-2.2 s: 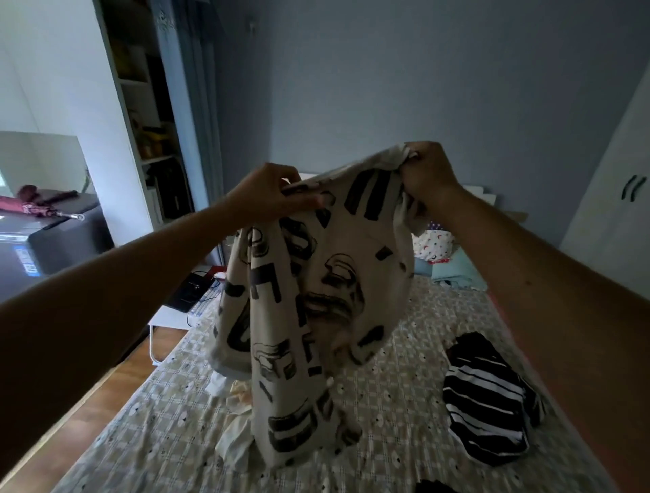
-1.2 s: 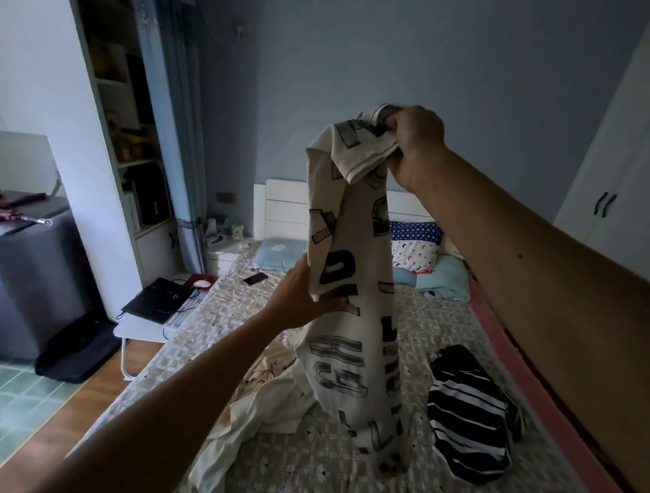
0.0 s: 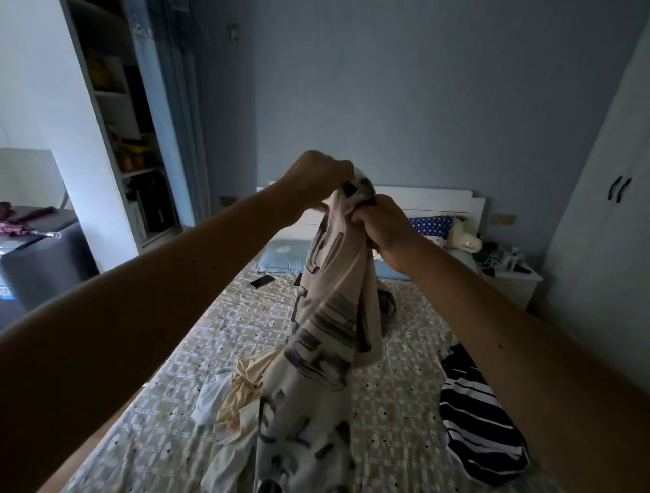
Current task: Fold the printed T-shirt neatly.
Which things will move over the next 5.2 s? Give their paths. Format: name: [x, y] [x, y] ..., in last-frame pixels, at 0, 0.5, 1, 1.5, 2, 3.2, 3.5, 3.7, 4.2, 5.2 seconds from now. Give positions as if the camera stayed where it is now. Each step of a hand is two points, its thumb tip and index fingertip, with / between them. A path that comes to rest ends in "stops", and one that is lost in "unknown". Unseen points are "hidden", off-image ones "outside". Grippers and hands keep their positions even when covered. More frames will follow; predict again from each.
T-shirt with large black letter print: [323, 341] [352, 363] [354, 344] [315, 322] [303, 307] [276, 458] [272, 484] outside outside outside
left hand: [345, 178]/[343, 178] [358, 213]/[357, 200] [364, 193]/[336, 198] [267, 169]/[253, 188] [189, 156]/[182, 163] unknown
right hand: [352, 221]/[344, 218] [340, 243]/[326, 226] [400, 265]/[403, 264] [409, 220]/[408, 229] [402, 174]/[413, 185] unknown

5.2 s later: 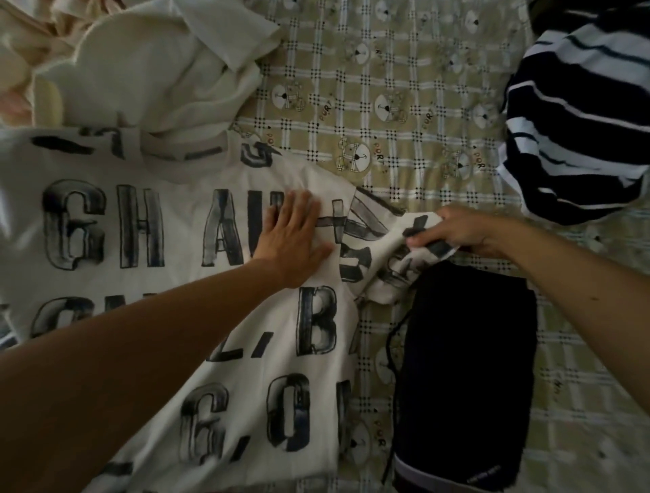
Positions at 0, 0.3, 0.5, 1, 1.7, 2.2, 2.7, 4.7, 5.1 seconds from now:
T-shirt with large black letter print: [188, 295] [182, 295] [184, 305] [146, 311] [134, 318] [152, 315] [43, 327] [174, 220] [135, 328]
left hand: [332, 241]/[315, 194] [334, 238]/[318, 198] [342, 267]/[339, 230] [312, 330]/[310, 298] [75, 263]/[69, 242] outside outside unknown
right hand: [406, 251]/[408, 240] [398, 232]/[386, 225] [388, 269]/[378, 249] [283, 219]/[282, 210] [184, 267]/[207, 212] [25, 268]/[25, 217] outside [279, 27]/[305, 17] [262, 310]/[265, 272]

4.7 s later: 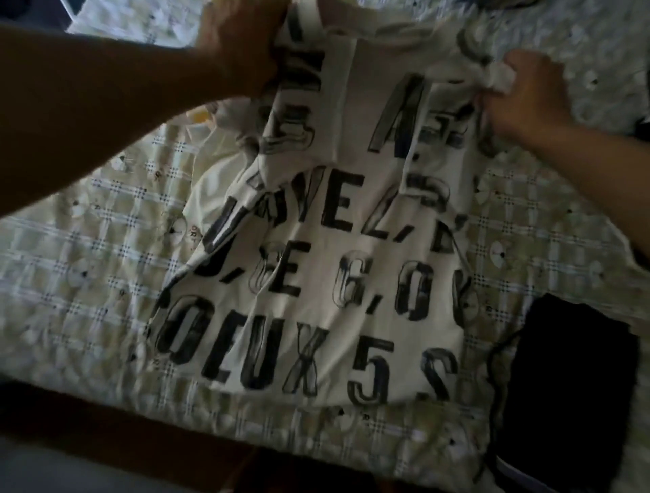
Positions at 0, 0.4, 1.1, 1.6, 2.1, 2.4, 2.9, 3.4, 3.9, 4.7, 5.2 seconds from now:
T-shirt with large black letter print: [330, 224] [320, 307] [319, 321] [330, 285] [329, 277] [326, 275] [320, 270] [314, 273] [320, 277] [316, 281] [316, 285]
right hand: [475, 89]/[493, 82] [427, 310]/[425, 280] [433, 270]/[437, 250] [451, 232]/[461, 237] [447, 226]/[458, 233] [446, 287]/[438, 277] [427, 329]/[430, 302] [449, 367]/[451, 383] [429, 377]/[430, 357] [449, 367]/[441, 358] [442, 329]/[464, 328]

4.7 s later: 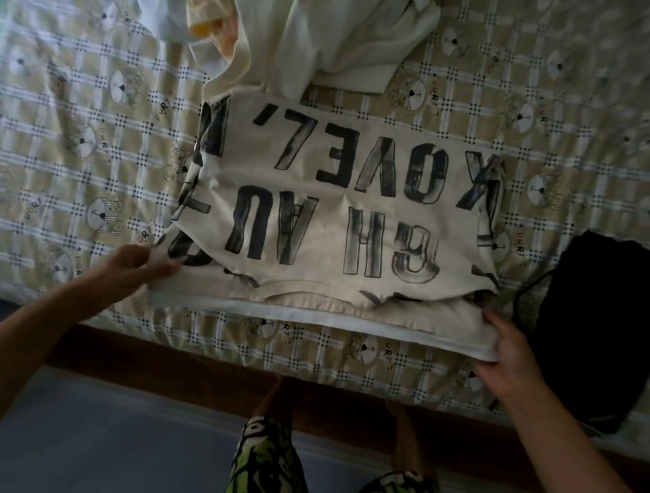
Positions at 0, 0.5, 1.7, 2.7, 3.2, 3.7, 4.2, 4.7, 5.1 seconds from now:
T-shirt with large black letter print: [337, 222] [337, 226] [325, 243] [340, 209] [328, 215] [289, 195] [243, 210] [260, 213] [406, 261]
left hand: [175, 264]/[177, 270] [217, 206]/[207, 211] [246, 121]/[233, 128] [356, 274]/[349, 277] [506, 314]/[491, 245] [369, 258]/[392, 248] [188, 219]/[175, 207] [230, 251]/[222, 215] [376, 284]/[376, 241]
right hand: [474, 306]/[466, 298] [469, 269]/[491, 268] [462, 187]/[484, 188] [439, 278]/[448, 293] [464, 169]/[515, 138] [385, 118]/[399, 60] [280, 150]/[316, 102] [309, 237]/[324, 177] [478, 277]/[483, 239]

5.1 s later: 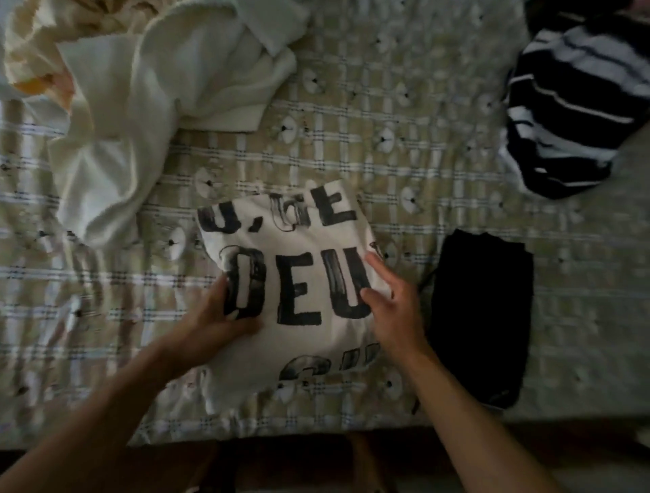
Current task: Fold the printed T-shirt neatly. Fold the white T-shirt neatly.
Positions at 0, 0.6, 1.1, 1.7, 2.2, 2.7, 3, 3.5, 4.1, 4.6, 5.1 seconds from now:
T-shirt with large black letter print: [292, 290] [389, 326] [357, 294] stops
white T-shirt with black square logo: [162, 97] [162, 97] [162, 97] [162, 97] [195, 131] hidden hidden hidden hidden hidden hidden
left hand: [266, 320]/[258, 276] [329, 370]/[323, 319] [364, 331]/[351, 266] [138, 128]/[63, 41] [220, 206]/[220, 202] unknown
right hand: [366, 291]/[364, 253] [400, 377]/[399, 330] [354, 294]/[378, 252] [232, 192]/[262, 150] [173, 132]/[191, 148] unknown

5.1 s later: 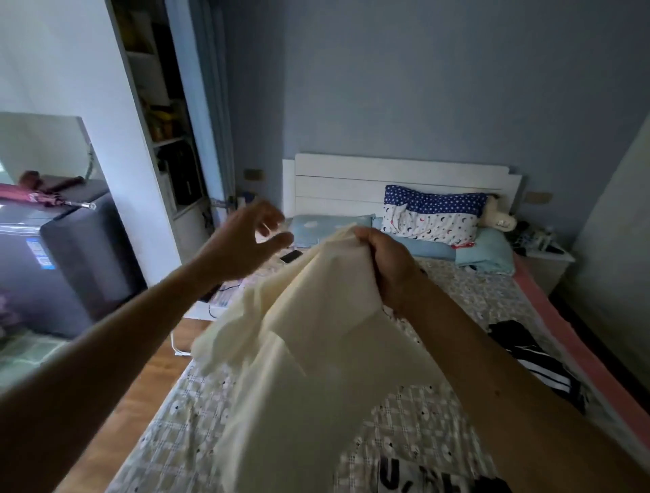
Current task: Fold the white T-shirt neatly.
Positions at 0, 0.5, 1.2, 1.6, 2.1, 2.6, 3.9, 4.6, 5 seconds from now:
white T-shirt with black square logo: [310, 351] [338, 296] [330, 344] [363, 331] [342, 341] [360, 336] [304, 367] [297, 467] [300, 467]
left hand: [296, 240]/[285, 225] [310, 218]/[305, 212] [363, 224]/[357, 199] [333, 266]/[330, 266] [352, 260]/[352, 244] [288, 267]/[285, 277] [215, 260]/[199, 273] [265, 383]/[258, 381] [329, 457]/[329, 458]
right hand: [352, 231]/[339, 239] [380, 157]/[371, 164] [364, 237]/[369, 238] [383, 229]/[379, 229] [387, 235]/[386, 234] [427, 227]/[422, 228] [413, 296]/[403, 296] [366, 403]/[363, 398] [336, 438]/[355, 441]

